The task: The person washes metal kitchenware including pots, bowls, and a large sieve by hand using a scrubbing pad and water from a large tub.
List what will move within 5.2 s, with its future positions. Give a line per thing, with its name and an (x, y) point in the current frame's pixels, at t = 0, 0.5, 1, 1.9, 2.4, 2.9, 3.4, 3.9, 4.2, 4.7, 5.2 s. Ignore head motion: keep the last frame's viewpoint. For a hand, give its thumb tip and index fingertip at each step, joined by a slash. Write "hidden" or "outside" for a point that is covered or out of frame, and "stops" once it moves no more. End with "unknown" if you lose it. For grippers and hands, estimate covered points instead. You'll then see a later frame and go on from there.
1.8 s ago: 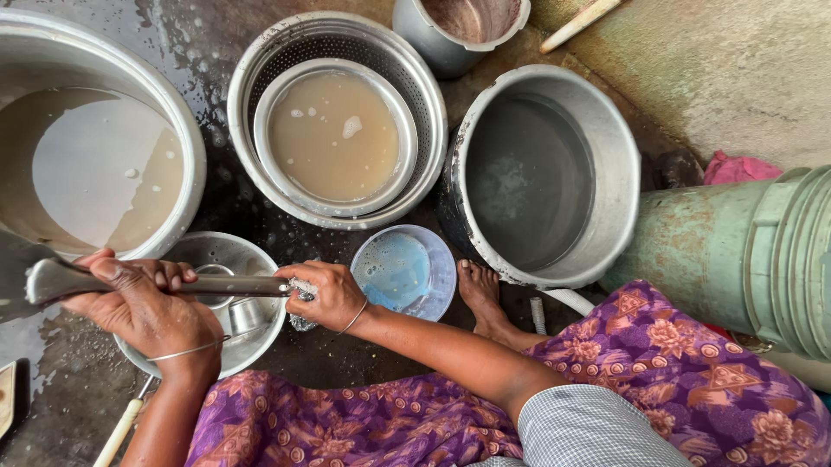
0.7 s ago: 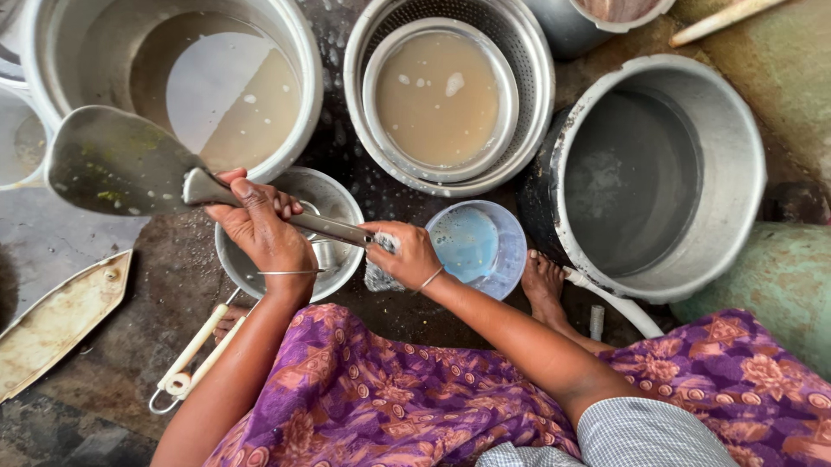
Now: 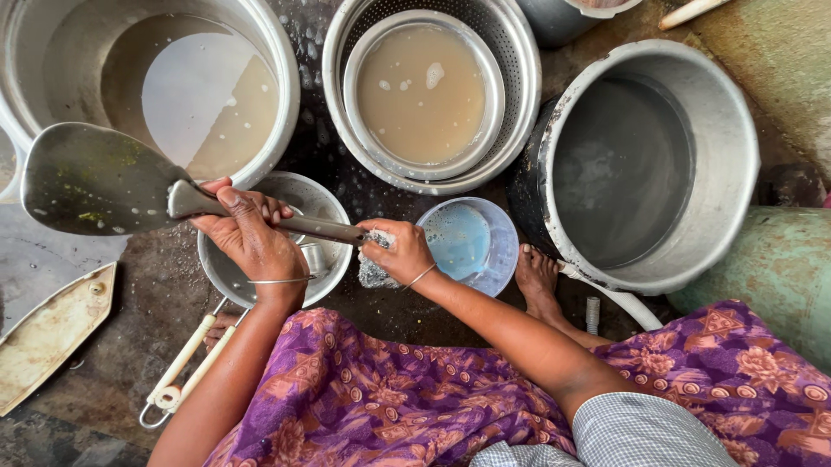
large steel serving spatula: (187, 200) (187, 193) (189, 188) (193, 199) (191, 201) (193, 200) (197, 201) (196, 199) (197, 199) (205, 201) (188, 192)
steel wool scrubbing pad: (374, 262) (394, 253) (385, 258) (394, 263) (392, 262) (397, 269) (404, 265) (400, 271) (400, 269) (385, 278) (397, 268)
left hand: (226, 189)/(223, 183) (226, 184)/(226, 174) (228, 183)/(234, 177) (226, 190)/(231, 186) (225, 192)/(229, 188) (226, 191)/(232, 187) (231, 194)/(237, 188) (230, 192)/(235, 187) (231, 192)/(238, 187) (238, 195)/(244, 191) (221, 186)/(229, 181)
right hand: (364, 245)/(360, 225) (383, 229)/(373, 223) (376, 241)/(369, 229) (377, 247)/(367, 241) (379, 249)/(373, 235) (375, 251)/(375, 250) (385, 241)/(378, 245) (384, 249)/(380, 248) (381, 248)/(376, 251) (375, 257)/(369, 245) (377, 247)/(375, 247)

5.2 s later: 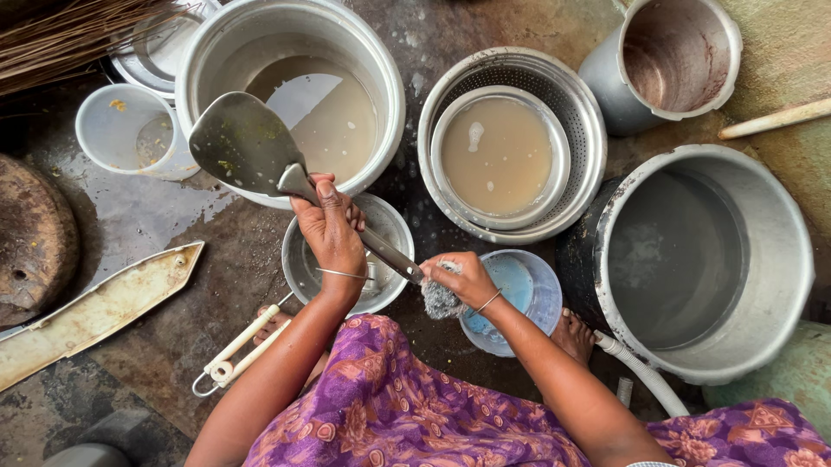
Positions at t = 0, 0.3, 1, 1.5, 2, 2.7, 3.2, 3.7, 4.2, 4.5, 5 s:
large steel serving spatula: (295, 182) (291, 183) (291, 185) (418, 215) (427, 242) (432, 242) (441, 247) (421, 225) (429, 240) (426, 229) (400, 212)
steel wool scrubbing pad: (440, 294) (435, 299) (433, 295) (463, 226) (445, 216) (464, 193) (444, 190) (456, 234) (475, 192) (458, 203) (450, 243)
left hand: (323, 183)/(329, 180) (322, 182)/(326, 179) (324, 184)/(327, 182) (425, 238)/(422, 231) (430, 272)/(425, 260) (432, 270)/(428, 256) (429, 260)/(420, 292) (417, 240)/(412, 276) (431, 255)/(417, 282) (420, 248)/(416, 272) (394, 226)/(400, 255)
right hand: (426, 270)/(423, 270) (420, 277)/(421, 277) (423, 271)/(421, 271) (487, 218)/(478, 200) (437, 204)/(437, 194) (480, 174)/(462, 179) (469, 185)/(439, 179) (462, 203)/(434, 195) (482, 167)/(478, 163) (462, 176)/(453, 186) (435, 231)/(435, 229)

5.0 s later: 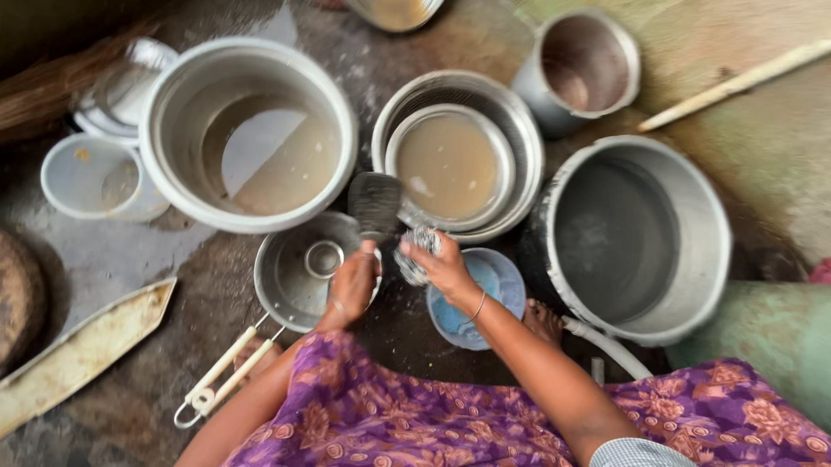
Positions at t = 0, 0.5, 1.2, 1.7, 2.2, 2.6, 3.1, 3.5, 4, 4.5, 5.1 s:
large steel serving spatula: (371, 233) (329, 162) (451, 116) (442, 126) (434, 145) (467, 126) (480, 106) (493, 105) (526, 102) (487, 25) outside
steel wool scrubbing pad: (417, 256) (489, 278) stops
left hand: (366, 247)/(377, 275) (339, 164)/(337, 150) (459, 105)/(454, 82) (461, 99)/(447, 77) (450, 112)/(464, 98) (472, 99)/(508, 78) (480, 88)/(506, 73) (491, 88)/(513, 75) (556, 44)/(566, 31) outside outside
right hand: (406, 248)/(407, 246) (508, 196)/(499, 204) (576, 135)/(548, 129) (613, 206)/(597, 200) (598, 135)/(578, 124) (589, 166)/(571, 159) (594, 176)/(589, 168) (581, 123)/(560, 115) (469, 159)/(467, 152) (445, 193)/(444, 184) (411, 215)/(410, 217)

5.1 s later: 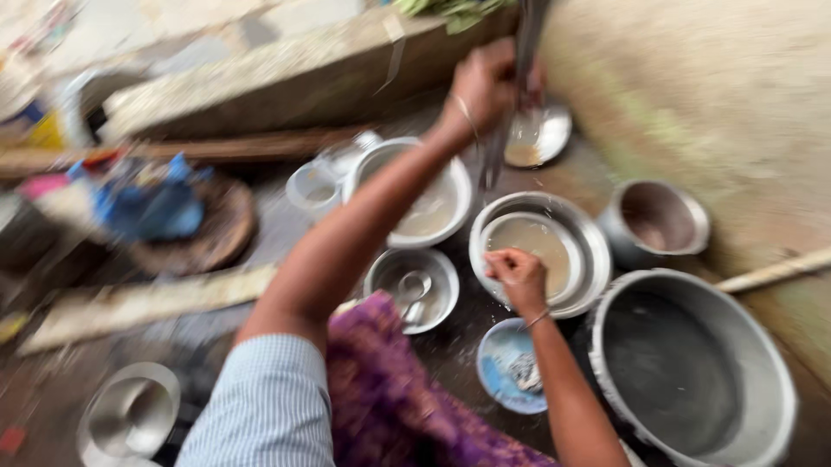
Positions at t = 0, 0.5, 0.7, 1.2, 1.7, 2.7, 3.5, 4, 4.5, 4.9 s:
large steel serving spatula: (517, 84) (79, 377) outside (153, 460) (157, 437) hidden hidden hidden hidden hidden
steel cup with wide rim: (414, 284) (414, 284) (414, 284) (414, 284) (414, 284) hidden (548, 252) (563, 252) (531, 244) (682, 363)
left hand: (527, 84)/(532, 82) (102, 398)/(108, 380) outside outside/(163, 464) (155, 445)/(140, 435) (422, 278)/(419, 270) (547, 235)/(545, 242) (561, 274)/(576, 235) (530, 226)/(524, 254) (426, 286)/(414, 283)
right hand: (491, 256)/(489, 260) (540, 300)/(548, 306) (538, 303)/(541, 299) (525, 297)/(527, 304) (508, 320)/(513, 320) (677, 325)/(668, 323) (702, 347)/(688, 340) (556, 266)/(546, 274) (546, 245)/(531, 243) (702, 352)/(678, 353)

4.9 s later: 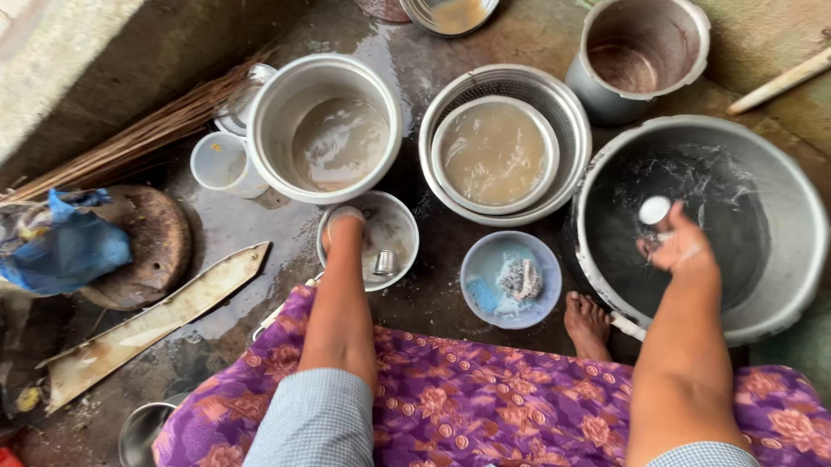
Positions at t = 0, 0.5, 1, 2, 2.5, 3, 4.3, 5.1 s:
steel cup with wide rim: (656, 215) (663, 151) (451, 146) (610, 247) (552, 83) (494, 183) (200, 85) outside
small steel tumbler: (384, 263) (373, 217) (436, 174) (484, 113) (518, 70) (452, 146) (61, 247) hidden
left hand: (372, 226)/(362, 226) (375, 189)/(355, 207) (455, 134)/(473, 145) (442, 160)/(445, 163) (467, 97)/(483, 96) (474, 120)/(484, 134) (168, 99)/(193, 113) outside
right hand: (678, 193)/(654, 200) (638, 158)/(649, 161) (469, 117)/(460, 123) (607, 208)/(610, 215) (536, 118)/(529, 111) (498, 128)/(477, 132) (506, 158)/(510, 164) unknown

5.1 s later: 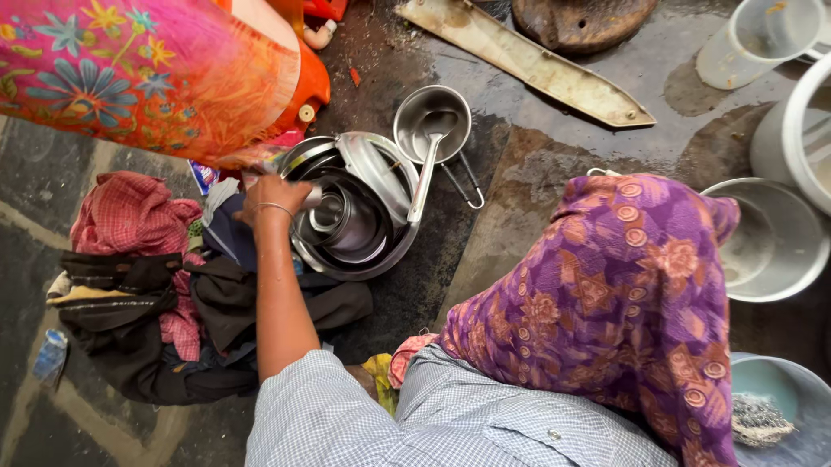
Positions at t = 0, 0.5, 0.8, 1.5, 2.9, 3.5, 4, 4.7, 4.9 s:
metal saucepan with cream handle: (762, 240) (762, 240) (766, 256) outside outside outside outside outside outside
left hand: (308, 185)/(289, 187) (332, 114)/(322, 117) (588, 53)/(578, 19) outside outside outside outside outside outside

